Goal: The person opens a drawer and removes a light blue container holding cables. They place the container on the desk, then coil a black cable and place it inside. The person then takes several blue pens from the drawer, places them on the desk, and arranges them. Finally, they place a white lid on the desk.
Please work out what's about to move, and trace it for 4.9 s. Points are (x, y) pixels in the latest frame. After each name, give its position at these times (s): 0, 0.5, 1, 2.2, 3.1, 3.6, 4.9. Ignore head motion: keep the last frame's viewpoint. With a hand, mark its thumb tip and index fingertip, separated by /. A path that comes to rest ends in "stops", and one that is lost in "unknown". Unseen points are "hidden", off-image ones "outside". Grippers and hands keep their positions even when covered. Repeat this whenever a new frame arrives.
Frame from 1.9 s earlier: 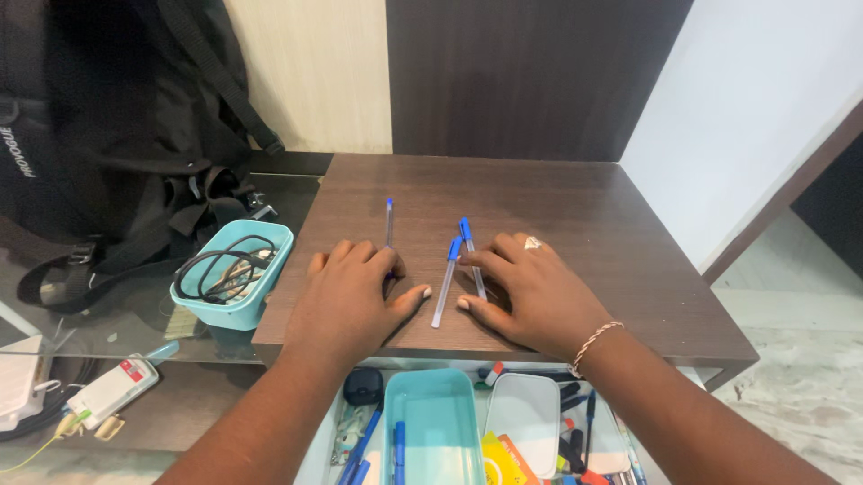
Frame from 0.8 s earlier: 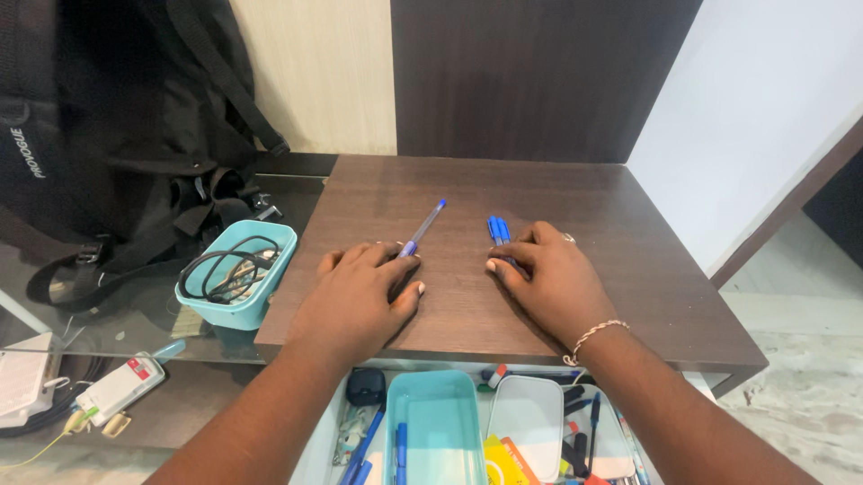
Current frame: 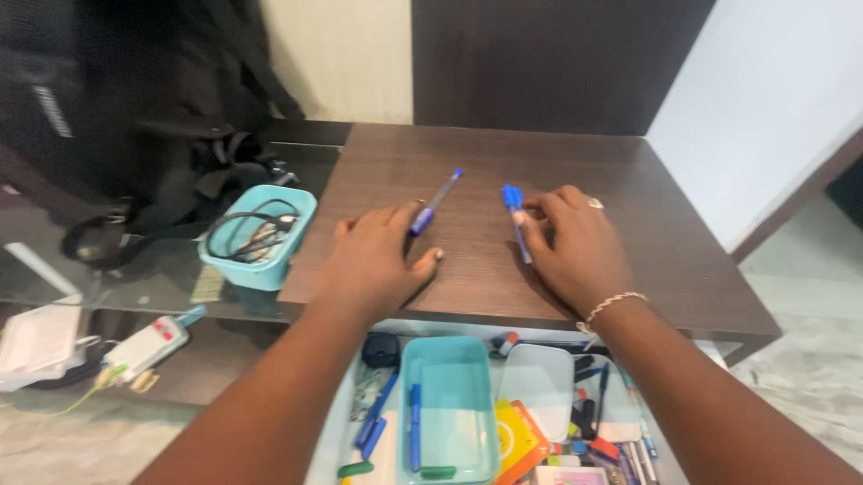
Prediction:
light blue container with pen caps: (448, 408) (448, 408) (440, 394) (501, 309) (468, 261) (325, 220) (336, 150)
left hand: (435, 255)/(412, 205) (433, 251)/(409, 202) (426, 243)/(404, 198) (410, 226)/(402, 204) (425, 262)/(403, 295) (273, 201)/(277, 221) (386, 186)/(382, 168)
right hand: (521, 217)/(530, 208) (516, 236)/(546, 203) outside/(406, 440) (562, 400)/(570, 376) (479, 366)/(473, 343) (485, 363)/(502, 299) (485, 358)/(482, 329)

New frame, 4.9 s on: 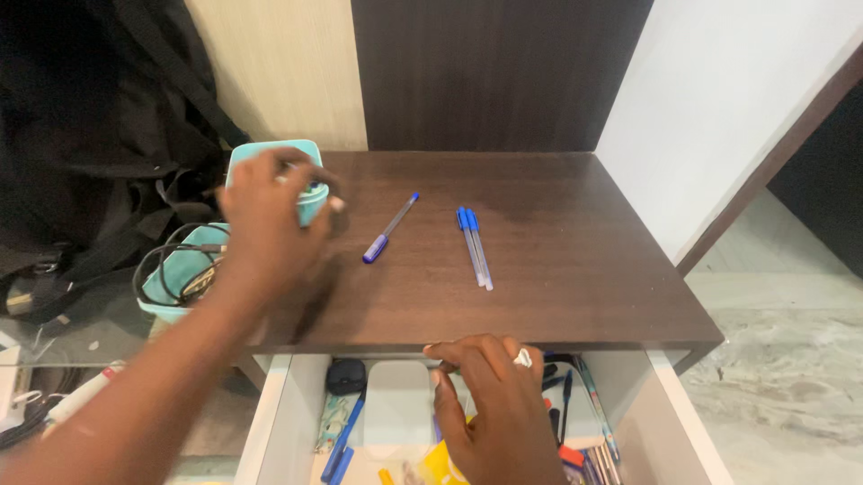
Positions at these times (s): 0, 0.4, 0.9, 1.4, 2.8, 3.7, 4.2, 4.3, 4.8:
white plastic lid: (501, 403) (501, 403) (497, 399) (478, 400) (448, 297) (410, 286) (288, 212) (292, 219) (265, 261)
left hand: (333, 212)/(328, 193) (392, 254)/(363, 213) (386, 250)/(352, 218) (385, 253)/(352, 225) (400, 275)/(369, 270) (407, 279)/(376, 271) (243, 212)/(272, 218) (247, 208)/(253, 217) (233, 231)/(216, 229)
right hand: (441, 384)/(435, 355) (441, 410)/(437, 399) (502, 398)/(536, 347) (486, 388)/(501, 370) (484, 314)/(508, 295) (446, 363)/(459, 286) (483, 323)/(466, 277) (480, 324)/(463, 281) (467, 327)/(458, 293)

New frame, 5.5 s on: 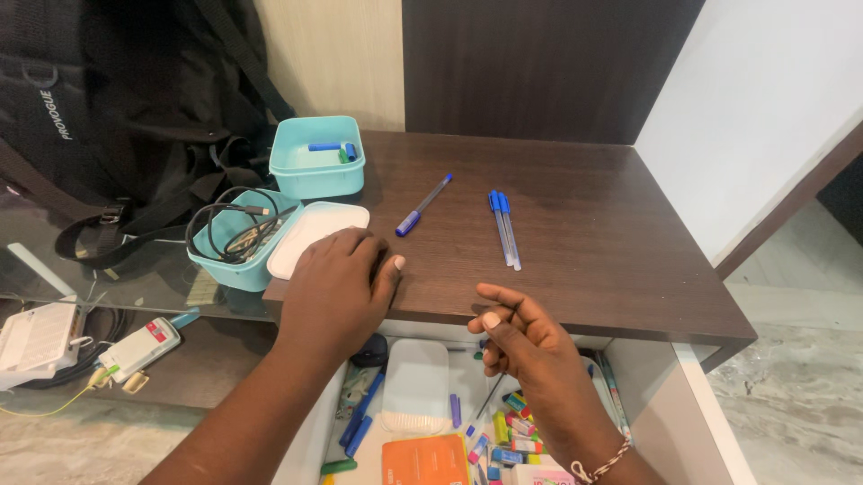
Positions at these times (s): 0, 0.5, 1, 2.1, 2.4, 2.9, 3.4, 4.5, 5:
white plastic lid: (417, 385) (417, 385) (417, 385) (411, 406) (414, 416) (415, 370) (427, 288) (341, 234) (336, 223)
left hand: (400, 260)/(383, 251) (407, 264)/(381, 216) (406, 266)/(385, 219) (410, 268)/(385, 229) (415, 269)/(385, 227) (417, 263)/(400, 224) (403, 262)/(398, 256) (322, 251)/(333, 234) (344, 241)/(347, 224)
right hand: (491, 315)/(477, 294) (476, 332)/(471, 325) (449, 405)/(449, 388) (424, 451)/(424, 343) (404, 395)/(408, 361) (419, 314)/(421, 296) (478, 273)/(478, 250) (439, 298)/(433, 272) (442, 291)/(441, 266)

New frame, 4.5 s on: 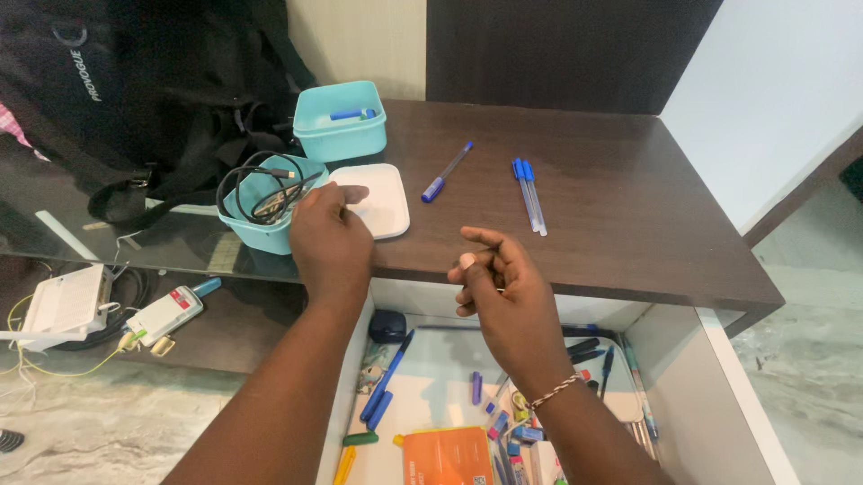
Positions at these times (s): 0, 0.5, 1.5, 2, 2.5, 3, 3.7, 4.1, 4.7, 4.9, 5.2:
clear pen with purple cap: (448, 171) (448, 171) (448, 171) (448, 171) (448, 171) (448, 171) (444, 166) (452, 172) (430, 162) stops
clear pen with lavender cap: (500, 392) (500, 392) (496, 400) (499, 387) (438, 346) (619, 165) (592, 164) (507, 154) (455, 192) (445, 192) (445, 188)
left hand: (348, 216)/(359, 198) (371, 206)/(374, 189) (422, 213)/(393, 169) (425, 213)/(389, 174) (415, 210)/(387, 169) (394, 211)/(394, 169) (404, 220)/(442, 187) (417, 219)/(434, 194) (421, 218)/(431, 197) stops
right hand: (467, 261)/(460, 237) (472, 254)/(469, 230) (482, 371)/(489, 375) (500, 393)/(494, 392) (449, 350)/(459, 336) (631, 185)/(618, 172) (591, 192)/(581, 175) (486, 214)/(492, 163) (446, 232)/(455, 187) (443, 240)/(460, 207) (439, 259)/(444, 217)

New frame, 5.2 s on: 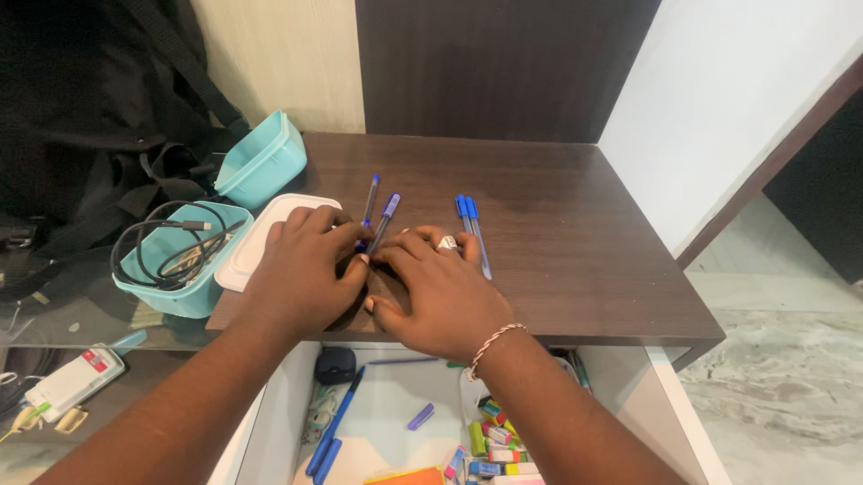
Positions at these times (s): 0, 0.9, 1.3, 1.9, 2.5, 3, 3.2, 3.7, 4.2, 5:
clear pen with purple cap: (369, 206) (372, 206) (368, 210) (345, 241) stops
clear pen with lavender cap: (380, 230) (373, 222) (371, 226) (350, 254) stops
blue pen with black grip: (336, 419) (336, 419) (336, 419) (336, 419) (336, 419) (350, 399) (356, 391) (376, 450) (417, 404) (461, 475)
blue pen cap: (326, 461) (326, 461) (326, 461) (326, 461) (326, 461) hidden hidden hidden (388, 458) outside
left hand: (363, 263)/(364, 236) (359, 257)/(358, 239) (358, 252)/(355, 236) (363, 255)/(353, 242) (373, 330)/(326, 266) (376, 408)/(370, 380) (347, 433)/(336, 404) outside/(341, 479) (387, 462)/(382, 452) (408, 452)/(412, 441)
right hand: (376, 308)/(382, 260) (372, 300)/(374, 244) (368, 298)/(381, 239) (385, 277)/(405, 264) (381, 296)/(403, 245) (391, 323)/(404, 269) (395, 334)/(413, 273) (462, 433)/(470, 392) (444, 471)/(452, 454) outside/(472, 475)

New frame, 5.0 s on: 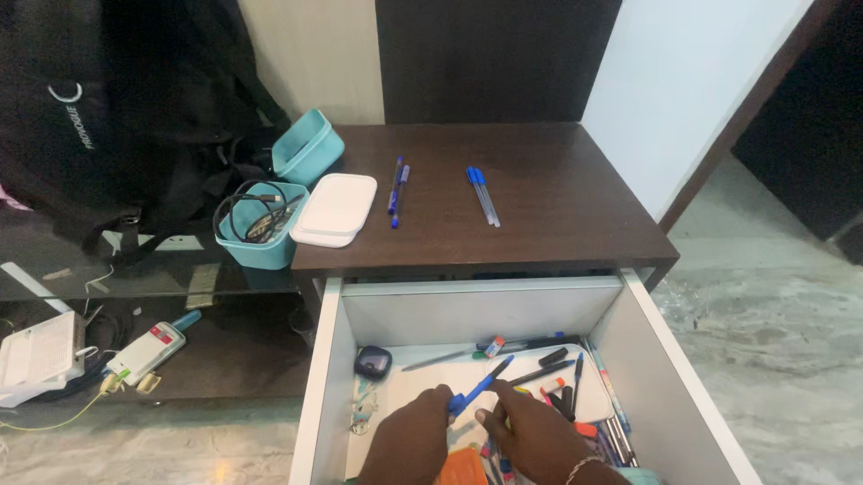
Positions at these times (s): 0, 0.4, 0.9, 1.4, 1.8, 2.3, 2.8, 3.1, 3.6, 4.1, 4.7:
blue pen with black grip: (480, 387) (463, 343) (463, 352) (471, 341) (475, 327) (482, 331) (488, 334) (484, 335) (498, 322) (487, 343) (480, 351)
blue pen cap: (456, 403) (446, 354) (456, 357) (519, 329) (540, 316) (538, 338) hidden hidden hidden (421, 338) (438, 351)
left hand: (437, 363)/(440, 357) (438, 362)/(433, 353) (449, 362)/(446, 353) (437, 342)/(432, 338) (434, 335)/(431, 340) (447, 341)/(448, 347) (468, 369)/(464, 374) (453, 367)/(456, 376) (457, 350)/(447, 350) (435, 337)/(433, 324) (452, 356)/(451, 339)
right hand: (479, 412)/(489, 386) (457, 374)/(461, 326) (457, 361)/(468, 355) (524, 331)/(517, 308) (548, 318)/(532, 309) (527, 326)/(518, 315) (486, 337)/(478, 323) (474, 349)/(462, 350) (499, 324)/(485, 327) (488, 357)/(483, 340) (490, 369)/(476, 349)

